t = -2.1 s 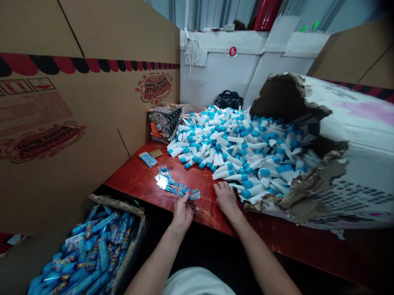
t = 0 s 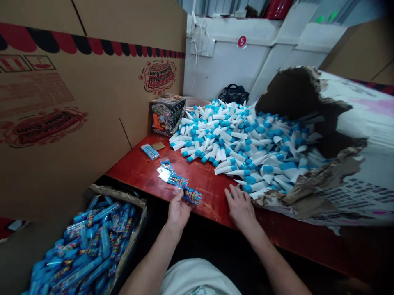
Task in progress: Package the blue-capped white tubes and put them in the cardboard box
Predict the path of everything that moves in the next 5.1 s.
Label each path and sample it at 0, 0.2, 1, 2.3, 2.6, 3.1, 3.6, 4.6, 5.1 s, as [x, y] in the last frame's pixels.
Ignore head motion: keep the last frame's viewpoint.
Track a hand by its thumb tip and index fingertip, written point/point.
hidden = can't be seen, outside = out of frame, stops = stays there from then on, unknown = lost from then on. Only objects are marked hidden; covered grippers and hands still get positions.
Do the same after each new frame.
blue printed wrapper sleeve: [191, 195] [191, 197] [193, 201] [190, 197] [191, 198] [191, 196] [184, 189] [177, 198] [107, 209]
white tube with blue cap: hidden hidden [210, 197] [205, 211] [207, 209] [206, 207] [200, 205] [178, 200] hidden
left hand: [183, 190]/[184, 190] [184, 191]/[185, 190] [188, 191]/[187, 191] [187, 189]/[186, 191] [187, 189]/[187, 192] [185, 190]/[189, 190] [190, 192]/[195, 192] [182, 197]/[182, 197] [118, 209]/[106, 206]
right hand: [233, 202]/[225, 191] [230, 199]/[222, 190] [205, 196]/[203, 192] [210, 216]/[206, 203] [211, 215]/[207, 202] [207, 212]/[205, 200] [205, 209]/[202, 209] [186, 208]/[187, 216] [182, 180]/[184, 180]

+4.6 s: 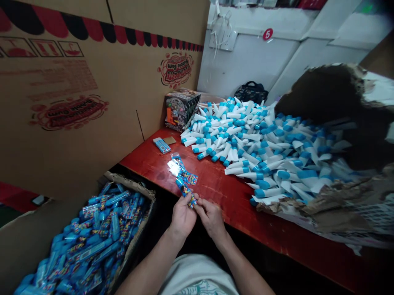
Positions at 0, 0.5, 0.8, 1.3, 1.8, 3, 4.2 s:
blue printed wrapper sleeve: [187, 193] [120, 195] hidden hidden hidden hidden hidden
blue printed wrapper sleeve: hidden hidden [187, 175] [202, 176] [207, 183] [205, 176] [193, 176]
left hand: [192, 192]/[192, 192] [130, 196]/[120, 192] [155, 192]/[151, 184] [207, 177]/[207, 178] [205, 174]/[206, 177] [205, 172]/[206, 176] [192, 174]/[193, 180]
right hand: [196, 204]/[196, 211] [191, 176]/[194, 176] [195, 173]/[194, 176] [210, 178]/[210, 177] [213, 175]/[213, 181] [209, 172]/[214, 183] [227, 172]/[225, 173]

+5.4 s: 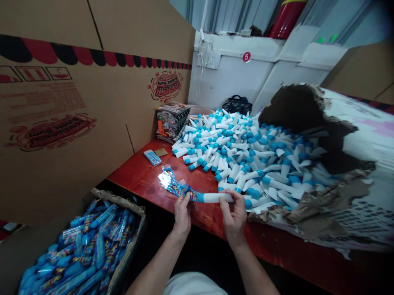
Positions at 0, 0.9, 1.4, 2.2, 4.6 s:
blue printed wrapper sleeve: [189, 193] [194, 185] [187, 187] [194, 203] hidden
white tube with blue cap: [214, 198] [203, 204] [201, 204] [197, 208] hidden
left hand: [190, 192]/[191, 193] [203, 197]/[208, 198] [198, 192]/[202, 194] [194, 196]/[196, 197] [197, 190]/[194, 195]
right hand: [222, 199]/[225, 192] [207, 206]/[205, 207] [204, 207]/[204, 209] [200, 214]/[201, 222] [200, 192]/[205, 203]

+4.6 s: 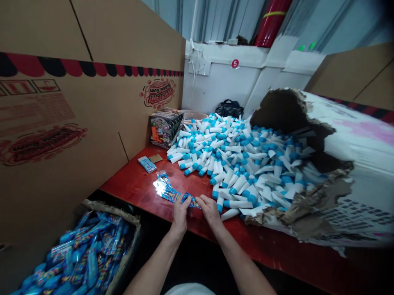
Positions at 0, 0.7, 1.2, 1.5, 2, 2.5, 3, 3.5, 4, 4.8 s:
blue printed wrapper sleeve: [190, 201] [172, 198] [177, 203] [179, 205] [174, 197] [180, 190] [185, 201] [186, 207] [174, 211] hidden
white tube with blue cap: hidden [196, 185] [189, 210] [192, 215] [194, 215] [194, 210] [191, 209] [188, 210] [176, 214] hidden
left hand: [192, 197]/[189, 202] [168, 188]/[171, 196] [172, 191]/[173, 195] [173, 193]/[174, 197] [182, 199]/[187, 200] [188, 198]/[193, 197] [184, 195]/[186, 195] [186, 201]/[189, 202] [174, 205]/[176, 205] [126, 217]/[121, 210]
right hand: [195, 198]/[200, 209] [193, 188]/[191, 182] [193, 213]/[186, 198] [194, 218]/[185, 203] [197, 217]/[195, 218] [196, 213]/[196, 217] [193, 215]/[193, 215] [190, 219]/[196, 222] [179, 221]/[182, 224] [177, 196]/[180, 195]

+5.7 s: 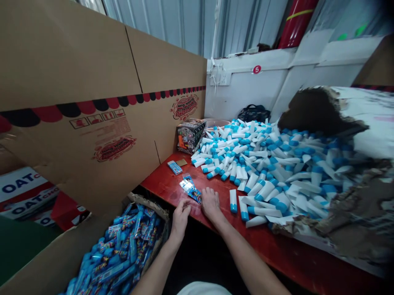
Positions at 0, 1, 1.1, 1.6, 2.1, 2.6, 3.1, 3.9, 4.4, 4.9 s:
blue printed wrapper sleeve: [194, 193] [201, 196] [203, 197] [203, 194] [204, 195] [203, 195] [199, 195] [201, 198] [201, 198] [202, 201]
white tube with blue cap: [233, 201] [233, 201] [233, 201] [233, 201] [233, 201] [233, 201] [223, 199] [205, 217] [221, 205] [203, 226]
left hand: [191, 206]/[192, 202] [200, 199]/[199, 197] [203, 198]/[201, 196] [200, 197]/[197, 195] [204, 193]/[204, 193] [204, 190]/[202, 195] [200, 190]/[198, 192] [200, 192]/[198, 192] [201, 193]/[199, 194] [202, 194]/[200, 195]
right hand: [203, 195]/[202, 194] [209, 194]/[208, 196] [210, 194]/[210, 194] [211, 192]/[210, 194] [207, 196]/[209, 200] [215, 193]/[215, 198] [226, 201]/[227, 201] [208, 221]/[204, 210] [222, 212]/[220, 201] [206, 230]/[203, 218]

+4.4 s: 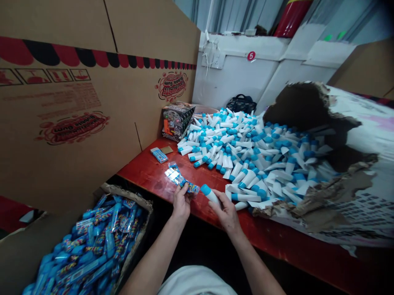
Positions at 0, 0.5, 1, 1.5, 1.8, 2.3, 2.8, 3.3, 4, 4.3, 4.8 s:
blue printed wrapper sleeve: [191, 188] [191, 192] [191, 191] [191, 192] [192, 193] [192, 192] [197, 196] [193, 192] [193, 191] [193, 190] [188, 184]
white tube with blue cap: [211, 195] [192, 217] [202, 206] [205, 206] [205, 205] [215, 203] [212, 198] [217, 200] [207, 208] [206, 206] [204, 202]
left hand: [190, 183]/[187, 184] [191, 184]/[188, 185] [190, 185]/[187, 185] [190, 185]/[189, 185] [189, 186]/[189, 184] [190, 186]/[188, 185] [197, 191]/[195, 190] [190, 190]/[189, 189] [191, 189]/[190, 190] [196, 190]/[201, 190] [196, 187]/[201, 188]
right hand: [211, 202]/[210, 191] [196, 221]/[191, 208] [204, 213]/[201, 200] [206, 211]/[204, 200] [208, 211]/[205, 198] [209, 209]/[211, 202] [208, 199]/[207, 197] [210, 202]/[212, 199] [208, 211]/[206, 205] [206, 210]/[205, 203] [208, 206]/[207, 210]

